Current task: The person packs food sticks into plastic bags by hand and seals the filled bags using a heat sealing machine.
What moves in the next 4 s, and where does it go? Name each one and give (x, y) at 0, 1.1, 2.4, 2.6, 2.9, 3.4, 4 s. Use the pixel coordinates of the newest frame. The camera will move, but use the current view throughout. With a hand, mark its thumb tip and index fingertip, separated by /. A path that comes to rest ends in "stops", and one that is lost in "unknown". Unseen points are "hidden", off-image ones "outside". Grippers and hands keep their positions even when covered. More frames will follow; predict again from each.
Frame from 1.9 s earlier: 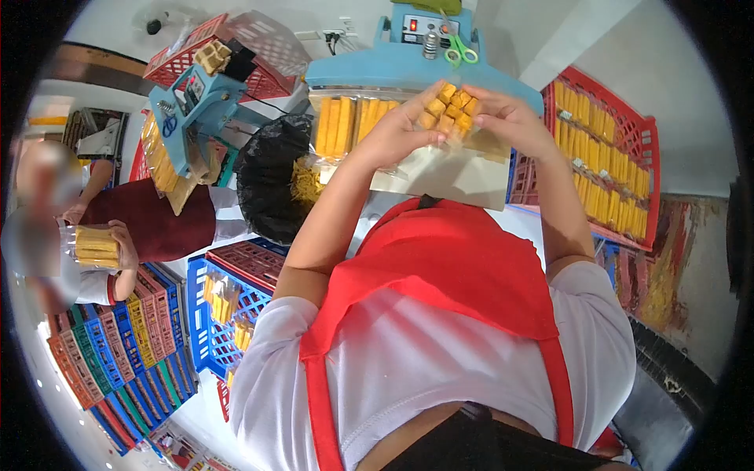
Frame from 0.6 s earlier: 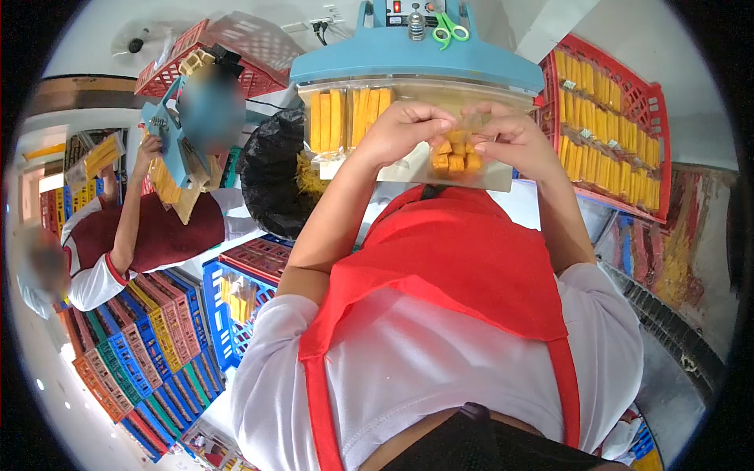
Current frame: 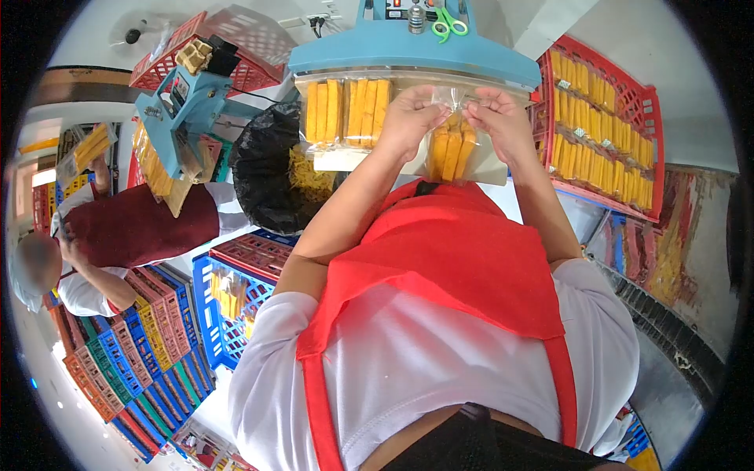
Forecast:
clear plastic bag of yellow food sticks: (451, 146) (452, 149) (457, 120) (454, 116) (450, 115) (417, 108) (414, 108)
left hand: (443, 105)/(438, 91) (450, 116)/(454, 109) (453, 88)/(444, 79) (443, 81)/(430, 75) (442, 87)/(430, 80) (405, 148)/(409, 124) (399, 146)/(405, 125)
right hand: (473, 106)/(474, 91) (462, 115)/(458, 115) (477, 85)/(474, 85) (471, 91)/(469, 87) (461, 96)/(461, 89) (429, 91)/(432, 85) (426, 91)/(429, 85)

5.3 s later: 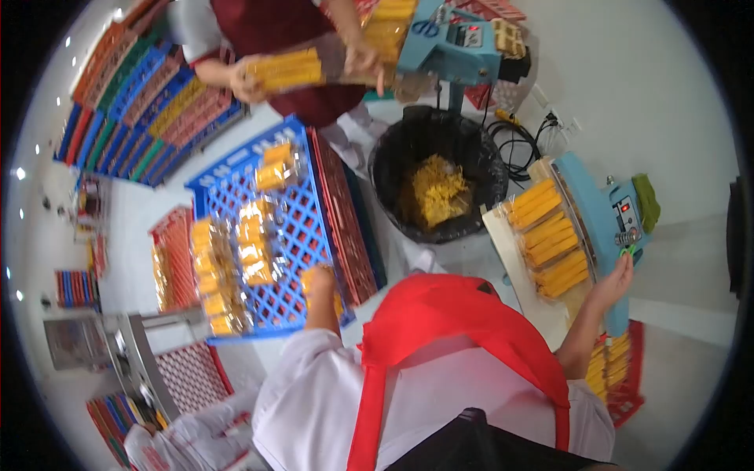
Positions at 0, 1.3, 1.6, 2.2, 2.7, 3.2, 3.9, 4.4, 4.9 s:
clear plastic bag of yellow food sticks: (322, 293) (527, 114) (552, 137) (557, 143) (549, 139) (549, 128) (534, 149) (521, 225) (563, 137)
left hand: (329, 268)/(325, 272) (529, 132)/(485, 43) (543, 137)/(522, 53) (562, 182)/(548, 85) (520, 137)/(550, 114) (516, 109)/(540, 107) (528, 197)/(495, 82) (511, 204)/(540, 208) (456, 115)/(532, 124)
right hand: (624, 259)/(625, 252) (588, 166)/(547, 131) (591, 175)/(548, 154) (603, 176)/(565, 146) (596, 186)/(562, 159) (577, 185)/(580, 159) (572, 207)/(596, 165) (614, 183)/(610, 178) (611, 214)/(602, 206)

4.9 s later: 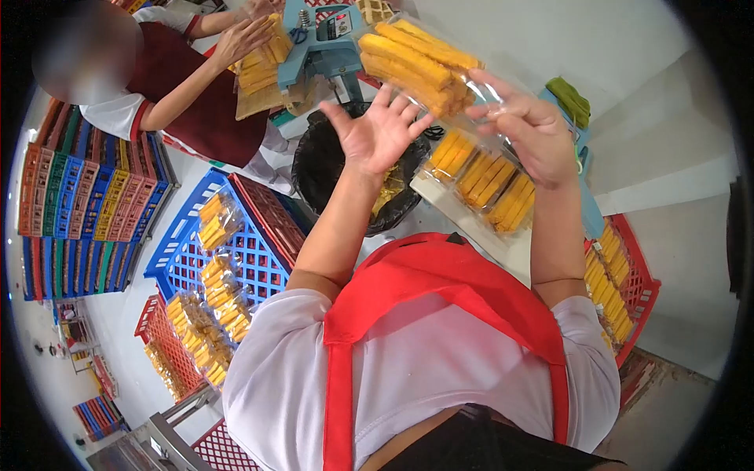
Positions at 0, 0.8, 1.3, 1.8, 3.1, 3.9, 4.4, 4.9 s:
clear plastic bag of yellow food sticks: (418, 68) (407, 95) (416, 98) (424, 100) (516, 158) (502, 126) (593, 185) (579, 245)
right hand: (507, 115)/(494, 112) (472, 147)/(468, 119) (464, 157)/(456, 129) (476, 146)/(478, 116) (556, 50)/(550, 41) (493, 65)/(489, 78) (622, 206)/(631, 175) (572, 265)/(592, 254)

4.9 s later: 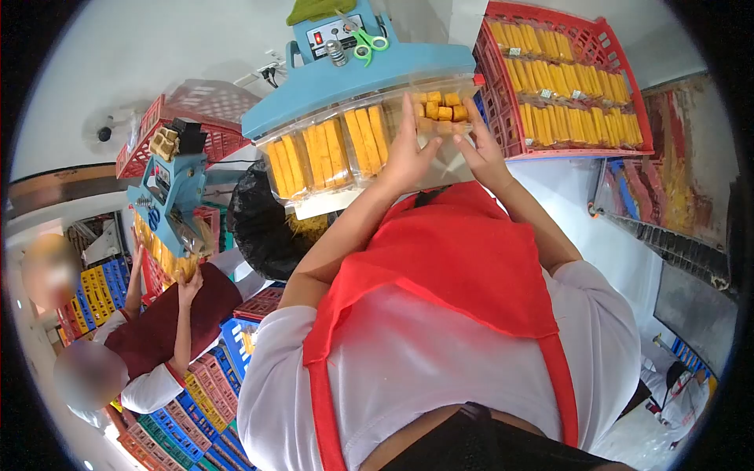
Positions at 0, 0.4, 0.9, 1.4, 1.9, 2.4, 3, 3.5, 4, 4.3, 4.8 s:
clear plastic bag of yellow food sticks: (443, 112) (439, 107) (443, 131) (448, 154) (448, 156) (446, 152) (454, 149) (456, 143) (456, 138) (456, 141) (459, 145)
left hand: (441, 136)/(404, 93) (429, 118)/(412, 92) (421, 120)/(422, 116) (427, 102)/(433, 104) (425, 111)/(417, 96) (420, 119)/(425, 112) (442, 113)/(448, 106) (441, 107)/(451, 97) (444, 99)/(447, 88) (445, 101)/(448, 90) (449, 107)/(453, 91)
right hand: (459, 135)/(470, 99) (465, 114)/(463, 94) (465, 121)/(458, 115) (459, 108)/(456, 101) (460, 108)/(459, 87) (460, 103)/(458, 85) (464, 98)/(462, 83) (471, 93)/(465, 86) (457, 96)/(451, 97) (460, 96)/(455, 98) (466, 102)/(458, 100)

